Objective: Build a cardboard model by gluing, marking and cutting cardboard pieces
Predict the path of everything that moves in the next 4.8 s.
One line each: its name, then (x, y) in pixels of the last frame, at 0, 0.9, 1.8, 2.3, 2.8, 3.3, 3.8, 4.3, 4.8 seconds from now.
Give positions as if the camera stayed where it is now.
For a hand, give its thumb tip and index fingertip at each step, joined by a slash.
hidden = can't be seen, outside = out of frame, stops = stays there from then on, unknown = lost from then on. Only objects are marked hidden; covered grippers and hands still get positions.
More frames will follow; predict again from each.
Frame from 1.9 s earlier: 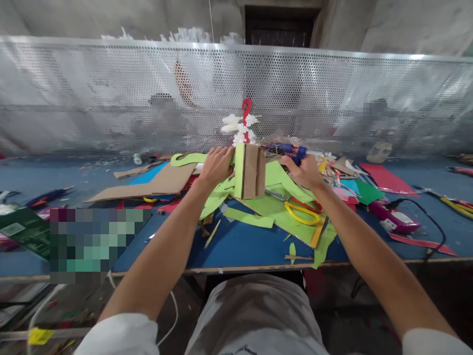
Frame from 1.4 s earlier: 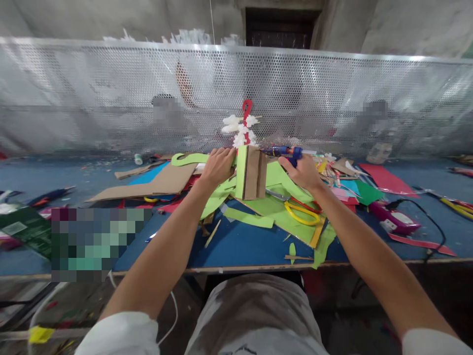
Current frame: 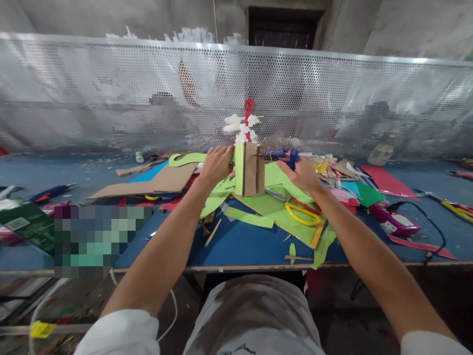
blue hot glue gun: (287, 156) (284, 160) (282, 163) (289, 157) (288, 157) (286, 158) (284, 161) (278, 164) (278, 166)
right hand: (275, 161)/(282, 168) (273, 165)/(280, 169) (272, 169)/(281, 172) (277, 159)/(286, 163) (276, 159)/(285, 164) (273, 161)/(283, 167) (274, 163)/(283, 166) (267, 167)/(277, 171) (267, 172)/(278, 175)

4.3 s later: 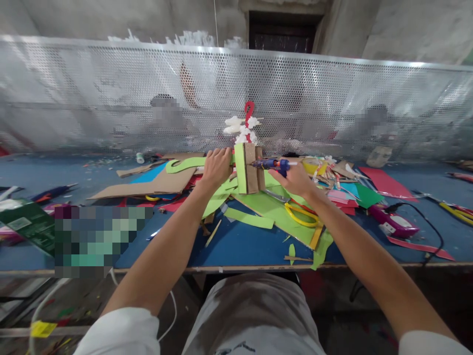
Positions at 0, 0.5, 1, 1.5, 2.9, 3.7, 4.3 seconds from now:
green and brown cardboard hammer model: (246, 169) (244, 167) (246, 167) (242, 165) (239, 162) (235, 160) (234, 159)
left hand: (227, 164)/(232, 155) (225, 164)/(231, 156) (226, 163)/(231, 156) (223, 164)/(227, 156) (220, 160)/(223, 154) (217, 160)/(220, 153) (216, 160)/(219, 152)

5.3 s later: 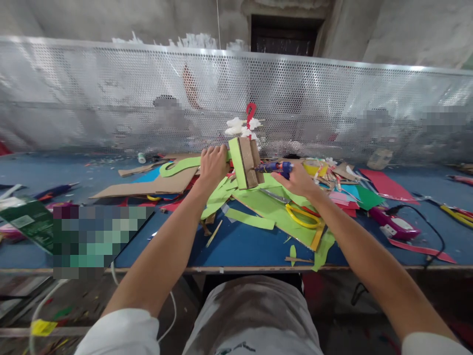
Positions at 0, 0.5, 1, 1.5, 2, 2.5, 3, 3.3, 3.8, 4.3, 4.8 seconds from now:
green and brown cardboard hammer model: (242, 164) (254, 172) (253, 172) (242, 166) (246, 168) (242, 165) stops
blue hot glue gun: (280, 168) (292, 158) (291, 159) (285, 165) (280, 169) (288, 162) (299, 158) (290, 168) (291, 175) (291, 183) (291, 183)
light green paper strip: (250, 219) (250, 219) (250, 219) (250, 219) (250, 219) (250, 219) (250, 219) (250, 219) (250, 219) (242, 216) (239, 217)
left hand: (223, 161)/(227, 154) (235, 166)/(240, 157) (234, 166)/(239, 157) (223, 163)/(227, 156) (226, 163)/(232, 157) (223, 163)/(227, 155) (222, 163)/(226, 155) (223, 163)/(226, 155) (222, 163)/(225, 156) stops
right hand: (268, 173)/(277, 177) (280, 160)/(287, 168) (279, 160)/(285, 170) (273, 173)/(284, 180) (268, 173)/(279, 179) (286, 166)/(282, 177) (285, 167)/(293, 168) (289, 178)/(297, 179) (274, 187)/(279, 185) (249, 226)/(237, 216) (253, 217)/(241, 222)

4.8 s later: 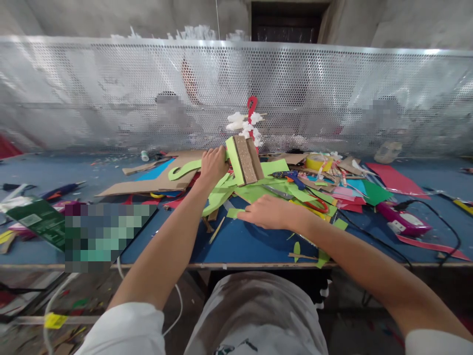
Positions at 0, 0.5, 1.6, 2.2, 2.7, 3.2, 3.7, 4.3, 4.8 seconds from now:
green and brown cardboard hammer model: (241, 161) (242, 158) (254, 168) (255, 166) (254, 166) (253, 166) (253, 165) (250, 164) (246, 160)
light green paper strip: (241, 214) (254, 191) (271, 167) (269, 167) (266, 166) (263, 166) (260, 165) (258, 164) (253, 157)
left hand: (222, 162)/(226, 155) (225, 162)/(227, 155) (237, 161)/(242, 153) (239, 159)/(244, 152) (237, 158)/(242, 151) (236, 158)/(241, 151) (235, 159)/(241, 152) (236, 159)/(240, 151) (233, 156)/(236, 149)
right hand: (255, 214)/(244, 219) (260, 196)/(254, 187) (269, 162)/(267, 150) (267, 162)/(265, 150) (265, 163)/(262, 153) (263, 166)/(260, 154) (252, 183)/(254, 144) (255, 183)/(253, 149) (254, 191)/(241, 175)

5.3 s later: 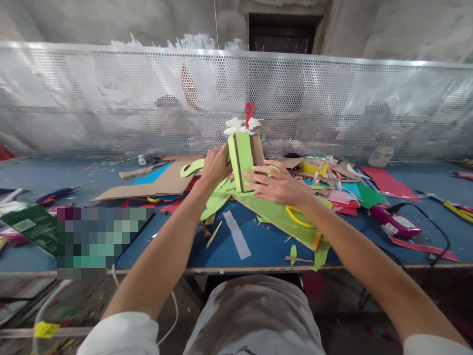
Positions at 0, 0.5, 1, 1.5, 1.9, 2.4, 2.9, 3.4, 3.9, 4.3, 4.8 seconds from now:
green and brown cardboard hammer model: (242, 163) (242, 160) (247, 171) (247, 176) (241, 168) (246, 179) (236, 162) (242, 168) (242, 167) (245, 171) (253, 168)
light green paper strip: (246, 161) (246, 159) (252, 172) (252, 176) (244, 167) (250, 180) (238, 159) (246, 165) (244, 161) (248, 163) hidden
left hand: (231, 158)/(233, 152) (232, 157)/(234, 150) (236, 162)/(239, 156) (238, 165)/(242, 157) (229, 162)/(232, 155) (239, 168)/(243, 158) (225, 162)/(225, 156) (228, 169)/(230, 162) (229, 169)/(230, 165) (231, 171)/(232, 166) (237, 168)/(237, 166)
right hand: (253, 195)/(244, 190) (256, 190)/(243, 190) (254, 193)/(245, 161) (254, 190)/(246, 158) (255, 210)/(239, 197) (257, 187)/(247, 162) (255, 197)/(242, 191) (268, 177)/(248, 177) (265, 181)/(247, 181) (266, 175)/(263, 180) (274, 166)/(273, 168)

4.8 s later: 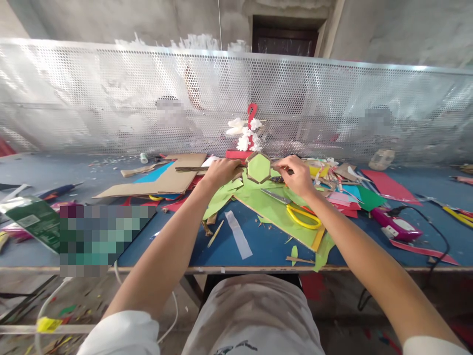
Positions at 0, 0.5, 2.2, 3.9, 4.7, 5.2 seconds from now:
green and brown cardboard hammer model: (255, 169) (273, 156) (257, 158) hidden (244, 143) (223, 130)
light green paper strip: hidden hidden (267, 162) hidden (252, 141) (228, 123)
yellow-handled scissors: (299, 211) (299, 211) (299, 211) (299, 211) (285, 206) (277, 182)
left hand: (239, 168)/(239, 166) (244, 164)/(248, 162) (248, 157)/(239, 160) unknown
right hand: (276, 166)/(275, 169) (287, 159)/(285, 159) (273, 167)/(276, 171) (273, 181)/(276, 181) (279, 206)/(275, 198) (269, 179)/(271, 178)

